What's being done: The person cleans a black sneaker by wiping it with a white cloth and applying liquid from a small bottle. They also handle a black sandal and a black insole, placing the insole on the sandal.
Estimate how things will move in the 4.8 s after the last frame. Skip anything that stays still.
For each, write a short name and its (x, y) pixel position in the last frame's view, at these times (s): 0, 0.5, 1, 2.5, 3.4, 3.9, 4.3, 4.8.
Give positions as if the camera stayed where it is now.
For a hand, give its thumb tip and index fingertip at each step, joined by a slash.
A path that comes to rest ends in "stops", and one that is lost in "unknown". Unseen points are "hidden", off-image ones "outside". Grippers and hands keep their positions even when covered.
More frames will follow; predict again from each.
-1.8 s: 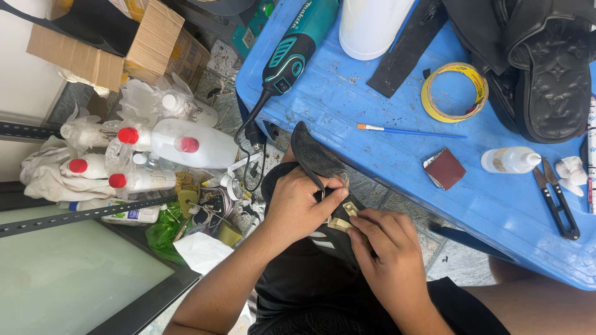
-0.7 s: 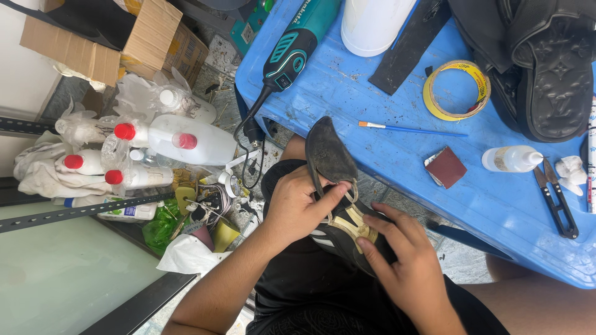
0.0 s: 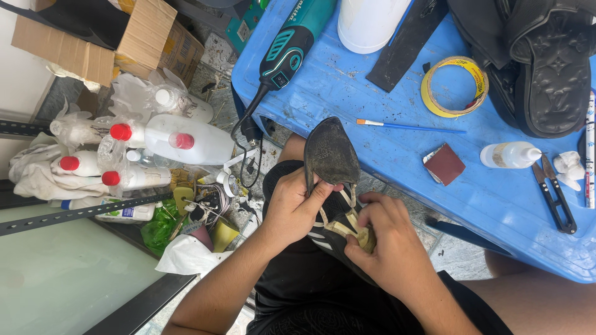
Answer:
black sneaker with white stripes and loose sole: (335, 214) (332, 211) (332, 214) (358, 215) (351, 230) (350, 241) (350, 242) (348, 232)
beige Y-shaped shoe shank: (355, 228) (350, 229) (355, 219) (439, 138) stops
left hand: (331, 181)/(338, 179) (332, 176)/(339, 176) (332, 179)/(338, 178) (357, 220)/(369, 181) (372, 234)/(364, 221) (373, 236)/(364, 223) (373, 235)/(365, 223) (361, 276)/(375, 242)
right hand: (348, 242)/(363, 228) (341, 236)/(339, 213) (343, 240)/(348, 231) (406, 228)/(399, 189) (396, 238)/(386, 220) (391, 222)/(376, 227) (390, 222)/(374, 224) (392, 216)/(376, 199)

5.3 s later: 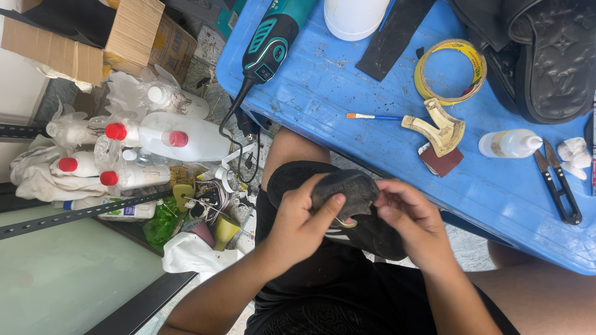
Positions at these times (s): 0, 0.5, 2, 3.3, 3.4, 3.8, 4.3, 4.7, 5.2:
black sneaker with white stripes and loose sole: (345, 214) (355, 227) (344, 248) (345, 254) (343, 254) (348, 244) (341, 215) stops
left hand: (343, 197)/(347, 185) (348, 183)/(331, 141) (336, 201)/(337, 205) (329, 219)/(347, 179) (332, 206)/(345, 171) (324, 266)/(355, 214) (340, 247)/(358, 189) (362, 239)/(365, 206) (359, 236)/(361, 207)
right hand: (381, 207)/(375, 184) (389, 202)/(377, 214) (378, 204)/(364, 209) (360, 218)/(355, 205) (368, 228)/(368, 213) (394, 260)/(384, 253) (377, 260)/(400, 190) (373, 256)/(391, 193) (369, 254)/(374, 210)

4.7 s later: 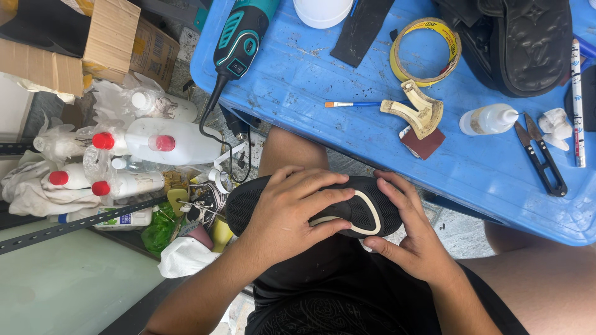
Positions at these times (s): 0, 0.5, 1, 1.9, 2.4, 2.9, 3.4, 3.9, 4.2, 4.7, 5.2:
black sneaker with white stripes and loose sole: (326, 208) (325, 208) (329, 210) (327, 212) (327, 213) (328, 212) (336, 209) (329, 206) (340, 214) (326, 225) (283, 225)
beige Y-shaped shoe shank: (417, 111) (417, 111) (417, 111) (417, 111) (417, 111) (417, 111) (417, 111) (417, 111) (417, 111) (417, 111) (402, 95)
left hand: (349, 228)/(350, 195) (347, 226)/(346, 197) (346, 197)/(352, 186) (327, 248)/(343, 175) (332, 241)/(344, 174) (332, 239)/(342, 176) (368, 253)/(369, 165) (271, 193)/(227, 135) (295, 208)/(323, 180) (356, 247)/(357, 181) (308, 189)/(289, 152)
right hand: (363, 244)/(376, 180) (359, 243)/(362, 199) (358, 242)/(373, 183) (358, 250)/(380, 187) (362, 253)/(378, 199) (362, 249)/(370, 196) (361, 246)/(398, 175) (371, 241)/(409, 178) (368, 247)/(401, 182) (369, 240)/(380, 195) (399, 115)/(413, 98)

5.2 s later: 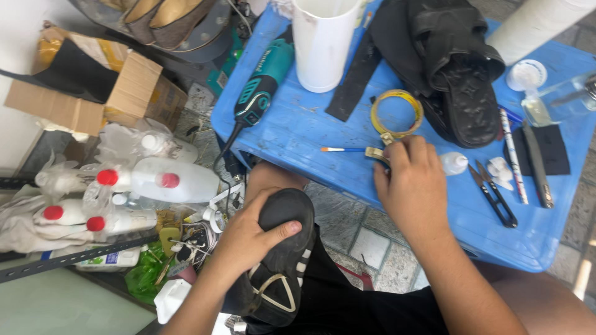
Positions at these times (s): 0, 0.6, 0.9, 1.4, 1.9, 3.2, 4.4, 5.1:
black sneaker with white stripes and loose sole: (277, 259) (285, 275) (285, 279) (300, 273) (252, 312) (313, 295) stops
beige Y-shaped shoe shank: (380, 151) (364, 126) (348, 133) stops
white cloth: (173, 300) (173, 300) (173, 300) (173, 300) (164, 319) (319, 240) (284, 227) (310, 245)
black thread snips: (493, 195) (493, 195) (493, 195) (493, 195) (493, 195) (493, 195) (443, 251) (430, 240)
left hand: (301, 226)/(284, 193) (311, 242)/(307, 202) (295, 245)/(297, 206) (136, 263)/(125, 275) (175, 268)/(166, 261) (381, 218)/(394, 195) (385, 224)/(385, 200) (376, 246)/(391, 220)
right hand: (378, 166)/(389, 154) (371, 131)/(383, 120) (350, 168)/(355, 148) (304, 235)/(306, 216) (292, 320)/(271, 286) (557, 197)/(576, 193) (418, 259)/(422, 230) (402, 264)/(394, 241)

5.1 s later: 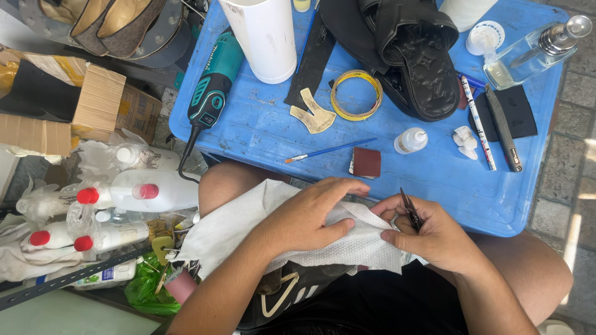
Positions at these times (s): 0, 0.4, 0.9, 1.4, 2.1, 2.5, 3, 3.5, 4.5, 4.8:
white cloth: (284, 228) (282, 222) (277, 229) (267, 216) stops
black thread snips: (411, 210) (392, 204) (404, 200) (361, 268) (356, 252) (356, 250) (356, 250) (356, 246) stops
left hand: (352, 222)/(364, 193) (322, 187)/(317, 173) (337, 227)/(353, 184) (352, 223)/(333, 202) (356, 214)/(330, 192) (354, 213)/(329, 191) (353, 212)/(329, 192) (352, 212)/(330, 191) stops
right hand: (384, 237)/(374, 215) (360, 218)/(360, 204) (374, 212)/(375, 197) (362, 264)/(345, 254) (350, 235)/(334, 231) (348, 234)/(334, 231) (348, 231)/(336, 230) (347, 230)/(337, 229) (345, 229)/(334, 224) (347, 230)/(335, 219)

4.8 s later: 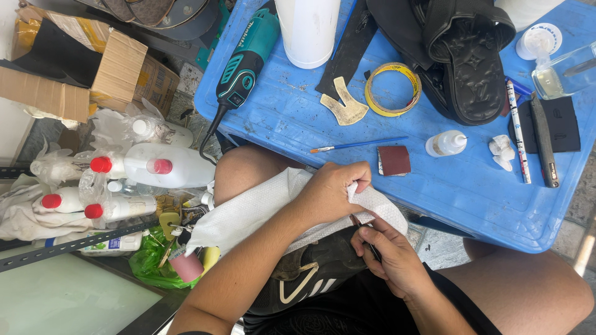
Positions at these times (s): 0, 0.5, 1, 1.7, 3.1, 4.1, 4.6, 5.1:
left hand: (369, 210)/(355, 188) (370, 209)/(354, 187) (372, 206)/(353, 186) (378, 214)/(355, 189) (366, 203)/(377, 161) (371, 198)/(365, 170) (370, 190)/(362, 172) (371, 195)/(365, 179)
right hand: (365, 227)/(352, 215) (364, 226)/(353, 225) (365, 229)/(352, 227) (361, 224)/(356, 233) (360, 223)/(356, 235) (365, 226)/(355, 228) (363, 224)/(353, 217) (360, 220)/(357, 234)

